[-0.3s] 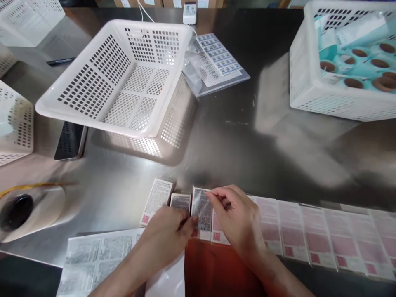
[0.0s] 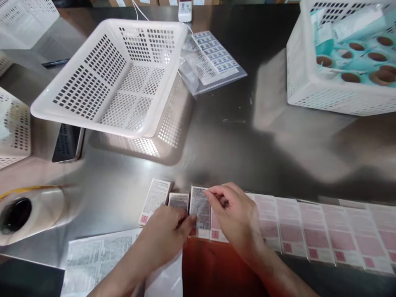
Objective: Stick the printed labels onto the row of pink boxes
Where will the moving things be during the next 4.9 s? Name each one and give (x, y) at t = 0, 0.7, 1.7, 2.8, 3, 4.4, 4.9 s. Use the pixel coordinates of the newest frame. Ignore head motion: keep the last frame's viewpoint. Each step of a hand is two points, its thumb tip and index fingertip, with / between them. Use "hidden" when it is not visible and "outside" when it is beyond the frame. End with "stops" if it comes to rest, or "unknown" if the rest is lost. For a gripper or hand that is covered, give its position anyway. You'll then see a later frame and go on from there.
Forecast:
white label backing sheet: (114, 269) (122, 275) outside outside outside hidden hidden
silver printed label: (200, 208) (199, 208) (192, 198) (97, 203) stops
left hand: (195, 213)/(189, 238) (197, 213)/(189, 238) (193, 198)/(186, 232) (194, 245)/(165, 273) (192, 242)/(169, 268) unknown
right hand: (209, 191)/(209, 196) (217, 189)/(220, 178) (202, 203)/(208, 186) (194, 208)/(202, 190) (191, 227)/(198, 200) unknown

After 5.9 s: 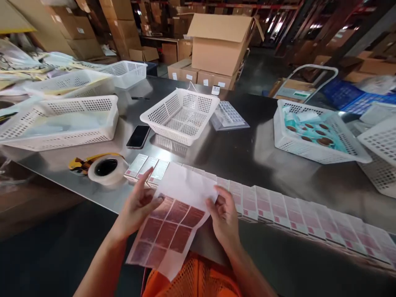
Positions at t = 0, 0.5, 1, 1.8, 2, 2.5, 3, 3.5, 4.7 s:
white label backing sheet: (173, 219) (169, 231) (176, 230) (172, 236) (173, 235) (177, 230) (178, 233) (178, 233) hidden
silver printed label: (193, 217) (186, 227) (197, 215) (189, 229) (191, 229) (198, 215) (193, 226) (191, 228) (174, 214)
left hand: (159, 196)/(151, 168) (160, 205)/(158, 201) (162, 203)/(159, 203) (161, 217)/(169, 217) (166, 215)/(174, 215) (171, 208)/(172, 208) (173, 211)/(176, 211) (174, 211)/(178, 211) unknown
right hand: (207, 201)/(211, 188) (200, 212)/(195, 209) (206, 206)/(203, 207) (199, 222)/(203, 216) (201, 217)/(199, 219) (207, 214)/(204, 212) (208, 214)/(205, 214) (208, 212)/(204, 209) (189, 208)/(188, 207)

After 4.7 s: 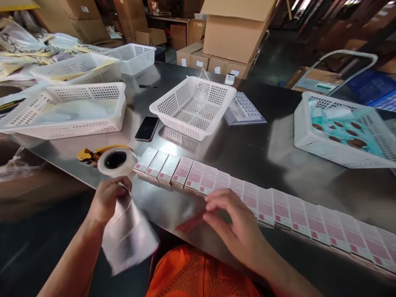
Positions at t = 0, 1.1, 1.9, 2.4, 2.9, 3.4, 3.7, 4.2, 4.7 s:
white label backing sheet: hidden (125, 204) (139, 185) (142, 181) (140, 181) (140, 182) (140, 183) (142, 181) (143, 181)
silver printed label: (191, 222) (180, 176) (186, 166) stops
right hand: (208, 217)/(206, 215) (189, 170)/(192, 171) (191, 157)/(192, 162) (191, 158)/(193, 163) (190, 157)/(193, 163) (190, 157)/(192, 162) (190, 158)/(193, 163) (190, 157)/(193, 163) (191, 159)/(197, 160)

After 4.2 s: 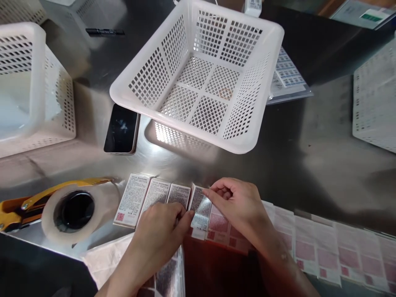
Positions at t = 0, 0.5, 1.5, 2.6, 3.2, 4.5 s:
white label backing sheet: (127, 271) (128, 269) outside outside outside outside
left hand: (187, 210)/(178, 231) (188, 210)/(180, 231) (191, 217)/(175, 236) (164, 266)/(163, 245) outside/(191, 294) (129, 260)/(126, 230)
right hand: (205, 188)/(210, 196) (207, 190)/(217, 191) (203, 194)/(211, 182) outside outside unknown

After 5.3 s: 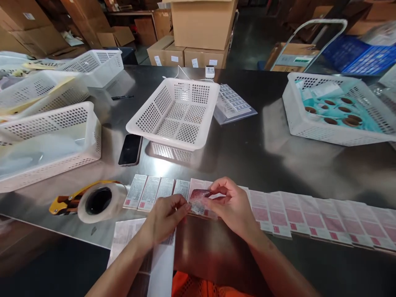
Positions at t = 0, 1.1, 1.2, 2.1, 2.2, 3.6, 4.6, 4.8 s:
white label backing sheet: (144, 260) (147, 238) (147, 238) (148, 236) (148, 237) (156, 251) (194, 275) (199, 279)
silver printed label: (200, 201) (198, 197) (198, 197) (197, 196) (197, 196) (195, 195) (195, 192) (195, 192)
left hand: (191, 203)/(186, 216) (188, 199)/(187, 213) (188, 200)/(186, 213) (188, 199)/(185, 212) (188, 199)/(186, 212) (185, 201)/(174, 211) (195, 226)/(195, 223) (193, 223)/(200, 222)
right hand: (203, 197)/(212, 192) (200, 178)/(208, 175) (199, 178)/(208, 175) (199, 178)/(207, 174) (200, 178)/(208, 174) (199, 194)/(204, 180) (206, 224)/(203, 225) (212, 225)/(209, 229)

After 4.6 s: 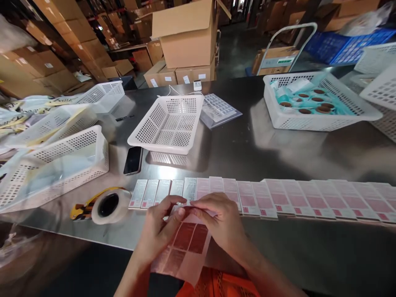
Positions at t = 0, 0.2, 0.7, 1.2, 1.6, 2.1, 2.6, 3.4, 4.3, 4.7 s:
white label backing sheet: (183, 243) (185, 244) (181, 243) (171, 231) (162, 245) (165, 238) (166, 233) (166, 232) (167, 233) (167, 236)
silver printed label: hidden hidden (177, 217) (196, 201) (207, 192) (204, 189) stops
left hand: (183, 208)/(185, 207) (180, 205)/(188, 206) (170, 202)/(182, 200) (155, 192)/(155, 194) (195, 199)/(194, 208) (200, 198)/(196, 210) (198, 196)/(197, 208) stops
right hand: (192, 205)/(188, 206) (195, 204)/(190, 205) (189, 210)/(181, 210) unknown

